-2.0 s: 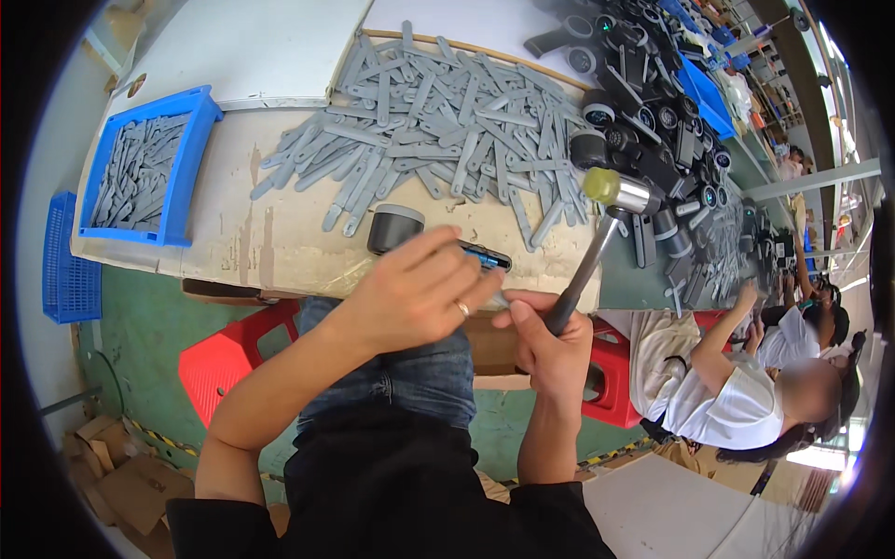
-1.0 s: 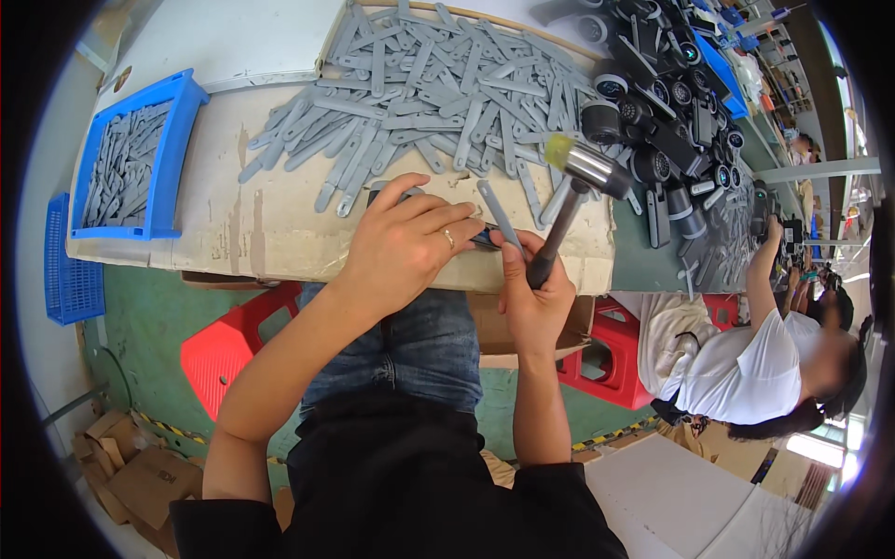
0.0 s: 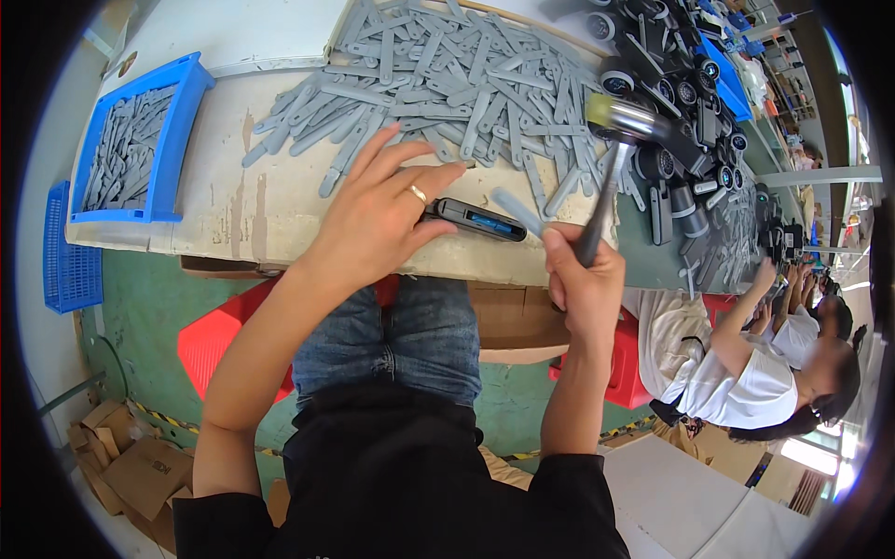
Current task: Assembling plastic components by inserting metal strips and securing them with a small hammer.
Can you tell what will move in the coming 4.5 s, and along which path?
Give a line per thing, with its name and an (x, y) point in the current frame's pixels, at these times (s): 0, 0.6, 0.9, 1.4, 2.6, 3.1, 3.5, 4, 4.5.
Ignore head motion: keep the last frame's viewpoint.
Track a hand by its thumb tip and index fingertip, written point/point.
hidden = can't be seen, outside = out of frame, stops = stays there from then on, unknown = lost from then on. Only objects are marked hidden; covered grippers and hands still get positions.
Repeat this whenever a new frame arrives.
small mallet with yellow tip: (608, 182) (524, 176) (510, 166) (537, 189) (569, 274) (599, 267) (617, 276) (560, 258) (607, 290)
black handheld fan: (450, 211) (433, 210) (441, 212) (453, 216) (466, 214) (499, 218) stops
gray cover strip: (520, 214) (473, 214) (473, 217) (473, 221) (497, 218) (487, 219) (488, 213) (482, 214) (482, 217)
left hand: (444, 224)/(460, 175) (449, 229)/(453, 183) (446, 229)/(455, 211) (443, 231)/(456, 215) (457, 226)/(491, 218) (450, 248)/(474, 239) (446, 236)/(468, 217) (444, 238)/(467, 219) (446, 239)/(467, 204)
right hand: (544, 232)/(540, 232) (503, 228)/(505, 213) (501, 225)/(504, 216) (498, 223)/(486, 220) (568, 339)/(576, 303) (592, 334)/(600, 297) (591, 351)/(613, 310) (567, 335)/(584, 290) (575, 365)/(596, 321)

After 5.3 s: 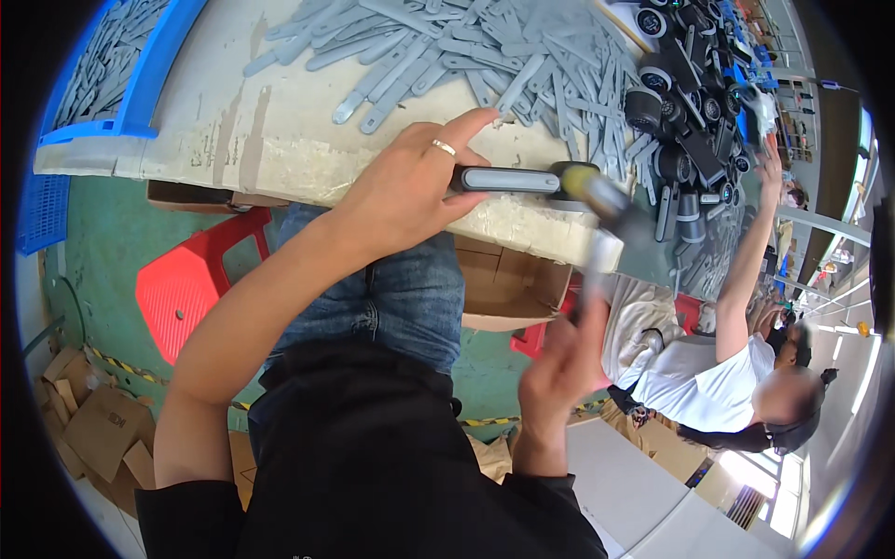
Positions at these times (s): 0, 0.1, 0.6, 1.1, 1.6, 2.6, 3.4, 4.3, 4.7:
small mallet with yellow tip: (598, 259) (547, 238) (512, 232) (624, 250) (653, 271) (605, 255) (579, 214) stops
black handheld fan: (531, 182) (528, 182) (532, 182) (530, 184) (542, 184) (539, 186) (366, 104) (393, 121) (447, 155)
gray cover strip: (510, 180) (499, 178) (517, 180) (516, 180) (520, 180) (520, 186) hidden hidden (422, 215)
thin metal pry tool: hidden hidden hidden hidden hidden hidden hidden (572, 127) (495, 215)
left hand: (470, 196)/(493, 110) (472, 200)/(496, 113) (471, 195)/(482, 102) (471, 197)/(510, 177) (464, 194)/(506, 179) (500, 200)/(531, 164) (382, 147)/(373, 111) (408, 163)/(397, 108) (427, 126)/(453, 158)
right hand: (552, 313)/(571, 272) (551, 320)/(568, 277) (534, 312)/(549, 266) (603, 327)/(620, 291) (584, 320)/(613, 283) (594, 304)/(608, 282) (661, 112)/(674, 83) (595, 201)/(609, 104) (519, 242)/(517, 234)

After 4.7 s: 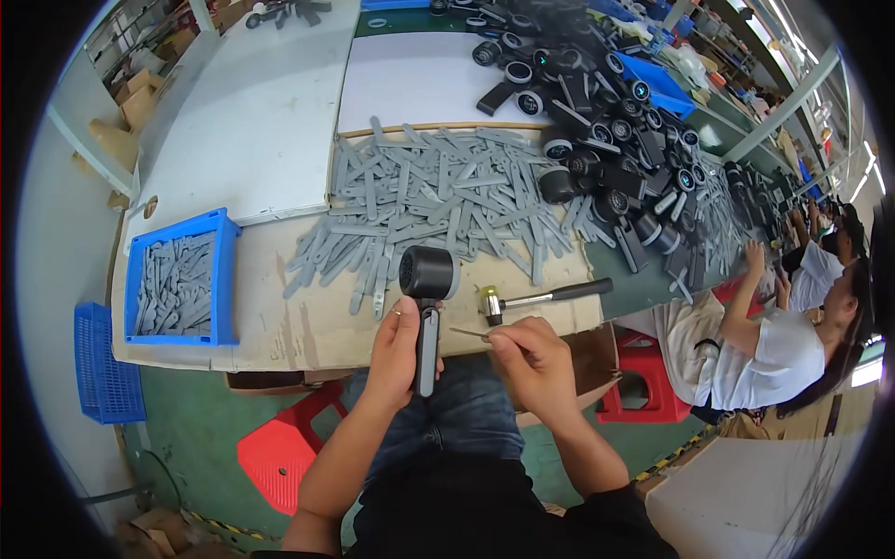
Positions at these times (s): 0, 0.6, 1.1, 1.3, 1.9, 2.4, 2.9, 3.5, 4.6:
black handheld fan: (428, 307) (448, 316) (473, 329) (476, 330) (409, 314) (349, 289) (312, 388) (315, 384) (436, 333)
gray cover strip: (428, 351) (449, 360) (467, 376) (472, 376) (529, 378) hidden hidden hidden hidden
thin metal pry tool: (471, 333) (476, 334) (483, 339) (487, 342) hidden hidden hidden hidden hidden
left hand: (405, 297)/(435, 306) (429, 302)/(458, 313) (465, 313)/(473, 335) (470, 316)/(476, 336) (395, 312)/(401, 302) (360, 280)/(367, 280) (309, 349)/(327, 351) (306, 346)/(327, 348) (440, 328)/(449, 314)
right hand: (495, 343)/(493, 338) (495, 341)/(493, 334) (476, 347)/(486, 361) (480, 351)/(494, 363) (549, 359)/(554, 371) (562, 331)/(570, 331) (714, 213)/(710, 191) (645, 292)/(648, 281) (480, 370)/(487, 337)

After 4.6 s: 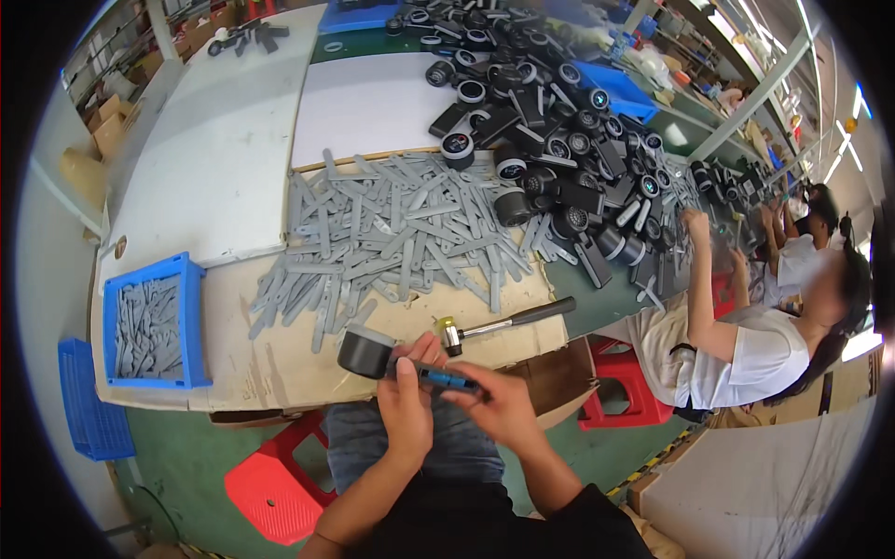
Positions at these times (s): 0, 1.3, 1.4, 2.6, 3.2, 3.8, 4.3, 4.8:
small mallet with yellow tip: (501, 324) (501, 324) (501, 324) (500, 319) (515, 259) (565, 284) (497, 303) (491, 309)
black handheld fan: (399, 363) (398, 368) (398, 367) (405, 354) (418, 346) (421, 347) (413, 347) (423, 347)
gray cover strip: hidden hidden hidden hidden hidden (524, 301) (441, 344) (446, 345)
left hand: (401, 359)/(410, 344) (388, 383)/(406, 358) (387, 383)/(405, 358) (392, 364)/(409, 342) (427, 359)/(424, 335) (431, 364)/(426, 313) (428, 362)/(420, 317) (424, 360)/(423, 348)
right hand: (446, 397)/(450, 364) (632, 2)/outside (633, 2)/outside (531, 323)/(524, 297) (498, 299)/(520, 293) (531, 324)/(535, 328) (469, 336)/(472, 340) (464, 337)/(463, 332)

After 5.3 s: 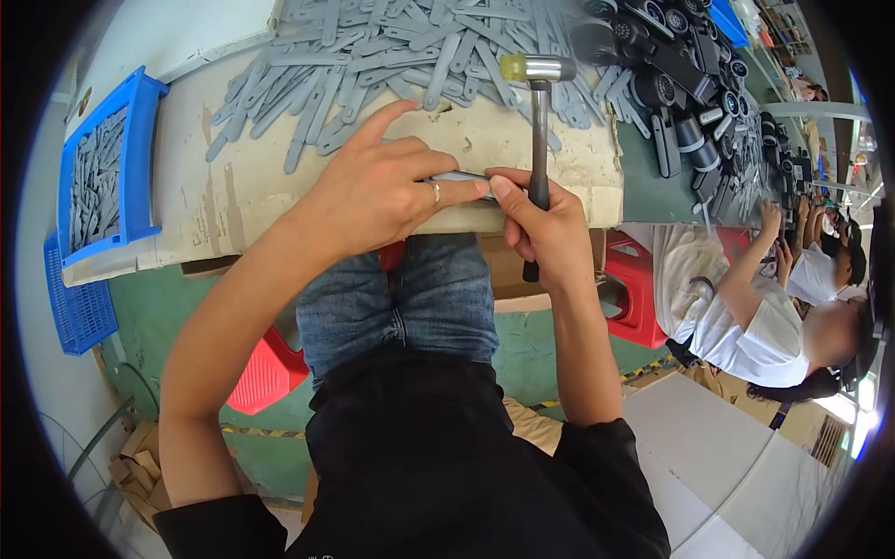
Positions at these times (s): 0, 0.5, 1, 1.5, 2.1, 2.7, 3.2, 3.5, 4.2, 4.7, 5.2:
small mallet with yellow tip: (540, 154) (553, 232) (558, 249) (613, 243) (546, 218) (584, 251) (511, 242) (584, 210) (578, 146) (553, 124) (542, 150)
black handheld fan: (436, 183) (453, 181) (455, 183) (504, 161) (490, 164) (478, 171) (486, 168) (479, 176) (411, 85) outside hidden
gray cover strip: (456, 177) (482, 181) (484, 184) (486, 166) (466, 169) (450, 178) (449, 177) (459, 199) (394, 107) (234, 10) hidden
left hand: (438, 196)/(478, 190) (434, 192)/(475, 185) (436, 194)/(478, 183) (433, 194)/(466, 183) (427, 197)/(453, 175) (433, 201)/(434, 130) (436, 201)/(410, 112) (419, 213)/(437, 185) (339, 153)/(353, 125) (247, 36)/(246, 5) outside
right hand: (500, 184)/(492, 174) (570, 291)/(584, 247) (572, 303)/(585, 257) (605, 307)/(618, 260) (564, 290)/(576, 243) (578, 328)/(594, 276) (522, 303)/(520, 249) (573, 274)/(581, 230) (579, 207)/(580, 172) (559, 172)/(552, 146) (545, 185)/(545, 159)

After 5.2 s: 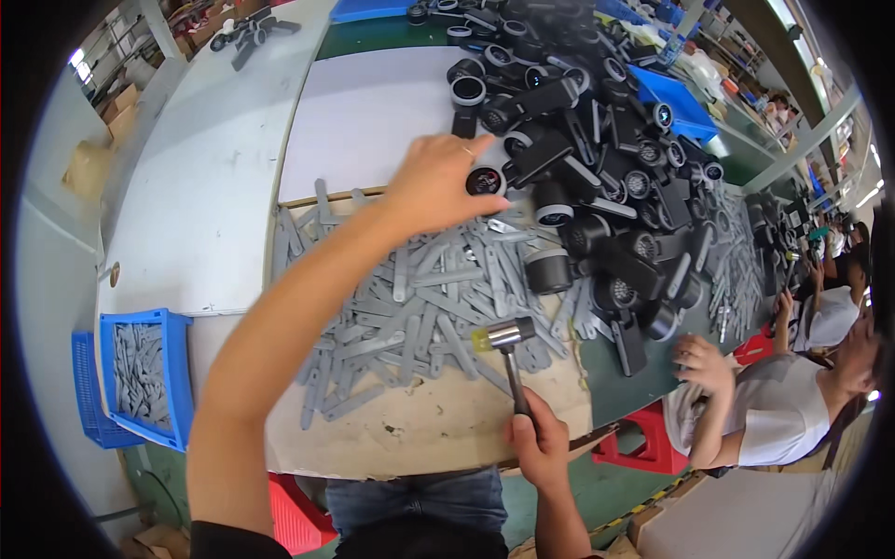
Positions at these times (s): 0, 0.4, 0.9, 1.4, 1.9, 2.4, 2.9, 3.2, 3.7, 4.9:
small mallet with yellow tip: (513, 377) (558, 379) (462, 396) (567, 296) (526, 462) (523, 478) (585, 453) (542, 391) (503, 368) (528, 445)
black handheld fan: (506, 170) (457, 286) (426, 438) (424, 435) (398, 453) (398, 453) (398, 453) (408, 445) (413, 438) (433, 446)
gray cover strip: hidden hidden hidden (591, 288) (529, 378) (439, 478) (481, 449) (462, 417) (453, 423) (457, 431)
left hand: (488, 192)/(477, 136) (447, 281)/(449, 267) (415, 454)/(435, 429) (425, 437)/(439, 412) (467, 472)/(477, 460) (437, 486)/(455, 478) (445, 491)/(439, 471) (426, 445)/(416, 410) (425, 437)/(424, 424) (437, 443)/(454, 430)
right hand: (515, 416)/(516, 387) (507, 415)/(535, 368) (459, 445)/(473, 414) (566, 335)/(576, 320) (536, 458)/(518, 440) (458, 502)/(461, 486) (510, 464)/(508, 456) (493, 427)/(494, 415) (481, 425)/(484, 411) (551, 488)/(555, 463)

